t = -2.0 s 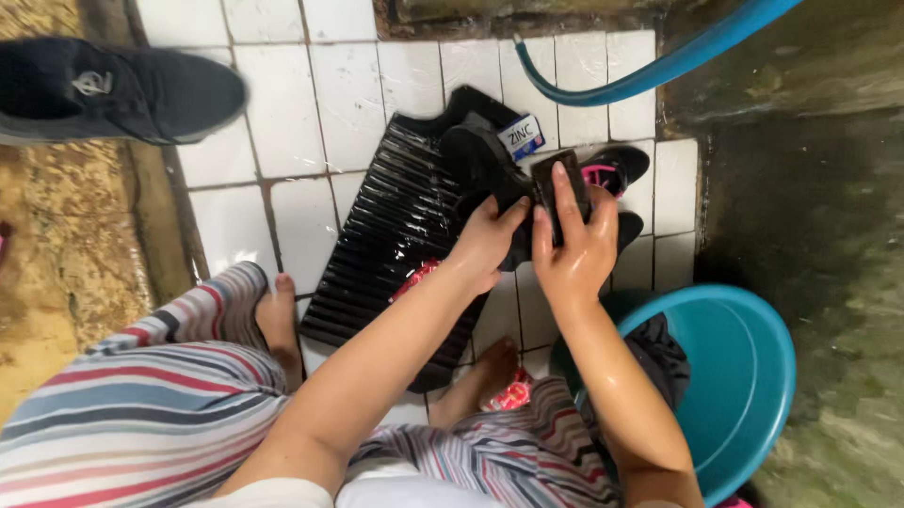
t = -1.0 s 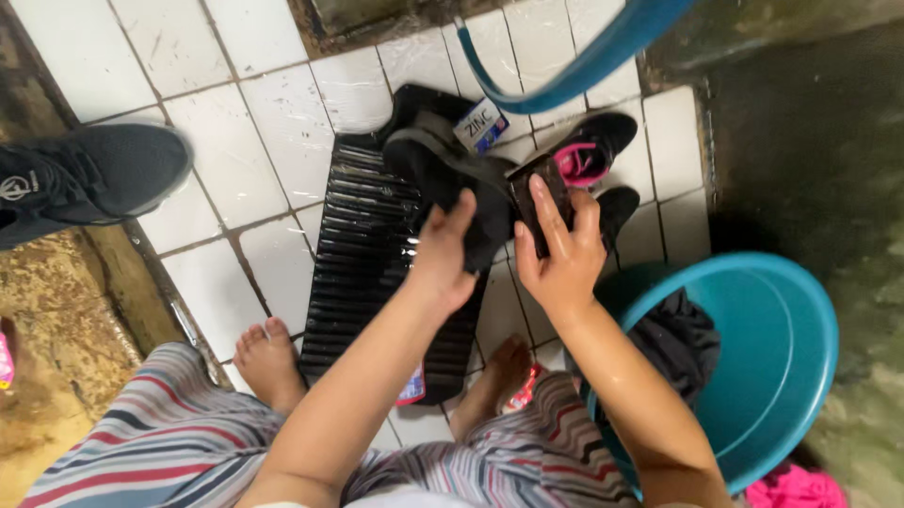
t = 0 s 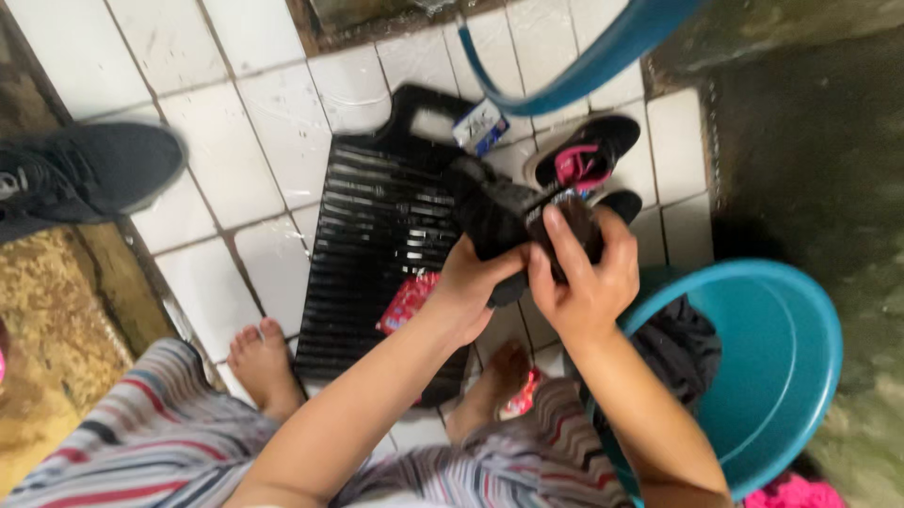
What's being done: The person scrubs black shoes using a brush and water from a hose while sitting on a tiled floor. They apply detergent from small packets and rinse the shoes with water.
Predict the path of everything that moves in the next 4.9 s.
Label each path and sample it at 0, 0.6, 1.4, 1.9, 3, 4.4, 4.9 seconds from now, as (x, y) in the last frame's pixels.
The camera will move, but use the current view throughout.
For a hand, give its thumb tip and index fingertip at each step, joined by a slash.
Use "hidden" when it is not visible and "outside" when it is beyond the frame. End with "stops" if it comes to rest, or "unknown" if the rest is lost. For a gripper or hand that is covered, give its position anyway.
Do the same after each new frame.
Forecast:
black sneaker with gray sole: (494, 223) (486, 231) (396, 208) (401, 189) (399, 200) (389, 221) (392, 229)
dark scrub brush: (568, 234) (553, 219) (445, 168) (341, 208) (387, 222) (442, 175) (403, 197)
left hand: (529, 249)/(523, 219) (518, 252)/(509, 224) (351, 231)/(344, 224) (346, 231)/(319, 208) (381, 243)/(339, 181) (351, 243)/(325, 221) (359, 250)/(338, 228)
right hand: (547, 260)/(566, 242) (523, 223)/(524, 185) (426, 198)/(425, 166) (357, 229)/(342, 192) (396, 238)/(385, 232) (417, 203)/(416, 165) (401, 207)/(390, 172)

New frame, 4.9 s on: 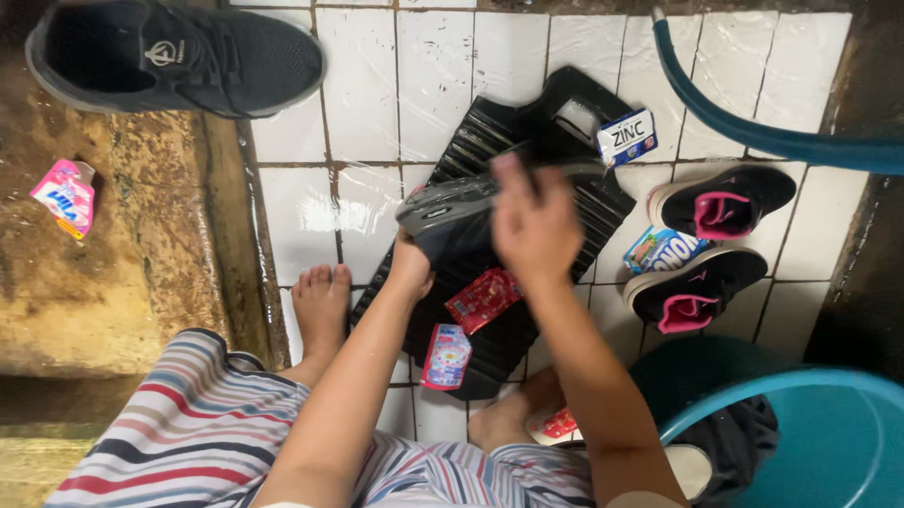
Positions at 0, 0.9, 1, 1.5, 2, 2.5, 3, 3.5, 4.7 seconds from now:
black sneaker with gray sole: (483, 205) (476, 195) (474, 196) (483, 176) (496, 178) (519, 211) (521, 231) (539, 227) (474, 248)
dark scrub brush: (523, 181) (530, 186) (585, 177) (568, 148) (592, 173) (620, 247) (580, 218) (596, 271) (528, 191)
left hand: (443, 214)/(426, 185) (509, 223)/(498, 174) (502, 220)/(497, 175) (491, 210)/(490, 146) (533, 201)/(521, 134) (514, 202)/(530, 167) (559, 219)/(570, 186) (538, 216)/(551, 185) (501, 177)/(515, 162)
right hand: (514, 190)/(521, 151) (544, 196)/(560, 164) (557, 189)/(578, 157) (529, 169)/(556, 134) (614, 178)/(590, 165) (655, 277)/(647, 199) (568, 264)/(577, 228) (561, 274)/(570, 263) (513, 241)/(528, 207)

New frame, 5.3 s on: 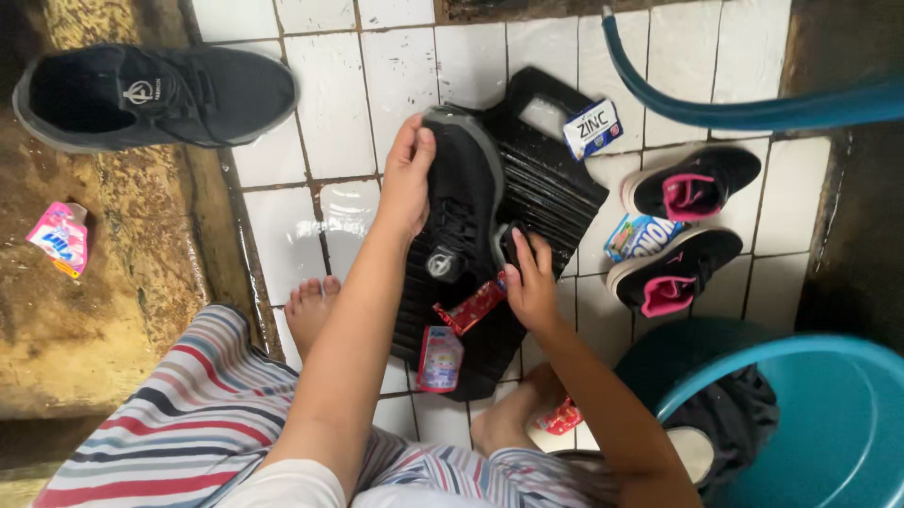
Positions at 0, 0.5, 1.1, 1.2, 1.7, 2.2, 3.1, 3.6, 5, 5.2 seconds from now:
black sneaker with gray sole: (460, 198) (489, 197) (474, 191) (475, 186) (467, 193) (465, 159) (454, 177) stops
dark scrub brush: (513, 247) (496, 201) (522, 161) (477, 216) (501, 129) (510, 181) (568, 178) stops
blue water hose: (727, 116) (727, 116) (727, 116) (727, 116) (727, 116) (727, 116) (683, 247) (705, 271) (697, 275) (695, 278)
left hand: (430, 130)/(437, 115) (468, 146)/(471, 140) (477, 242)/(475, 240) (480, 261)/(476, 251) (496, 269)/(485, 244) (467, 235)/(475, 215) (435, 197)/(460, 194) (456, 190)/(436, 180) (371, 98)/(383, 70) (372, 114)/(380, 84)
right hand: (510, 254)/(521, 221) (485, 219)/(472, 185) (521, 184)/(524, 147) (486, 218)/(477, 183) (478, 164)/(485, 138) (508, 198)/(504, 159) (582, 204)/(567, 220) (598, 227)/(585, 237) (587, 234)/(577, 242) (587, 235)/(577, 244)

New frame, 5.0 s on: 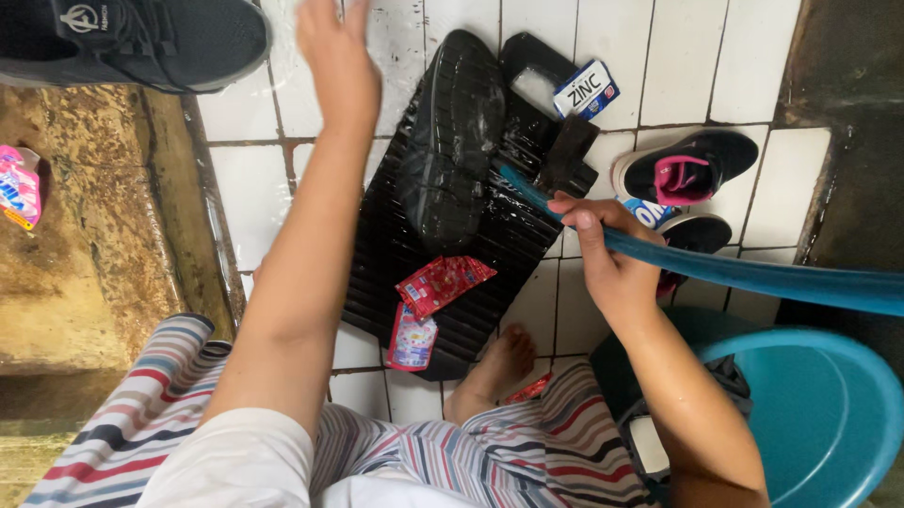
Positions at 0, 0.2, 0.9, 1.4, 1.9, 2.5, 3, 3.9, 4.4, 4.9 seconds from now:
blue water hose: (692, 264) (689, 267) (695, 271) (694, 270) (693, 285) (703, 178) (707, 160) (701, 170) (701, 175) (702, 147)
left hand: (359, 43)/(375, 10) (360, 61)/(370, 27) (501, 149)/(499, 142) (431, 85)/(438, 76) (518, 184)/(536, 142) (520, 184)/(530, 158) (526, 195)/(543, 164) (530, 201)/(546, 169) (531, 211)/(549, 180) (523, 199)/(539, 170)
right hand: (584, 211)/(571, 220) (584, 213)/(571, 222) (585, 216)/(573, 224) (591, 217)/(577, 226) (561, 234)/(569, 209) (500, 193)/(512, 159) (511, 177)/(509, 156) (513, 189)/(522, 164) (490, 198)/(494, 162) (495, 185)/(502, 146)

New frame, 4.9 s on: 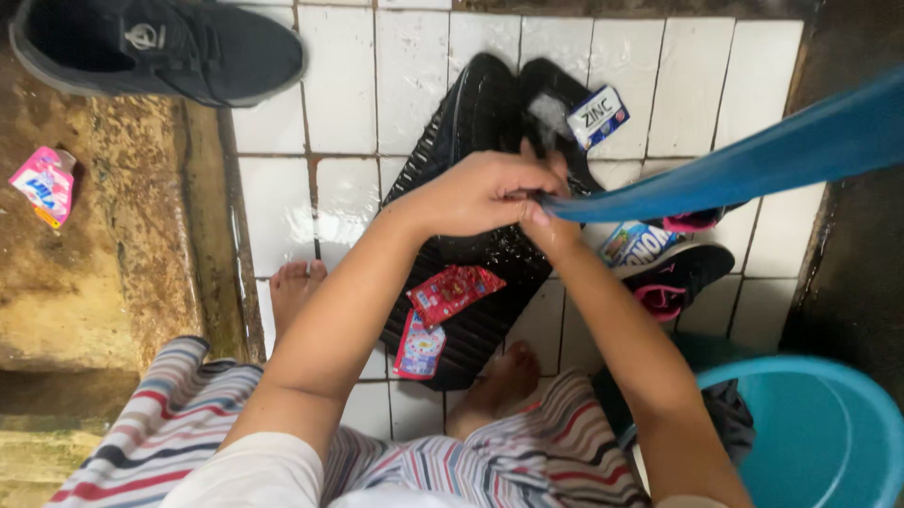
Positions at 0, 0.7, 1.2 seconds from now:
blue water hose: (713, 178) (707, 154) (646, 64)
left hand: (543, 220)/(558, 194) (541, 212)/(555, 186) (535, 165)/(546, 158)
right hand: (512, 207)/(519, 170) (509, 222)/(506, 194) (538, 171)/(551, 140)

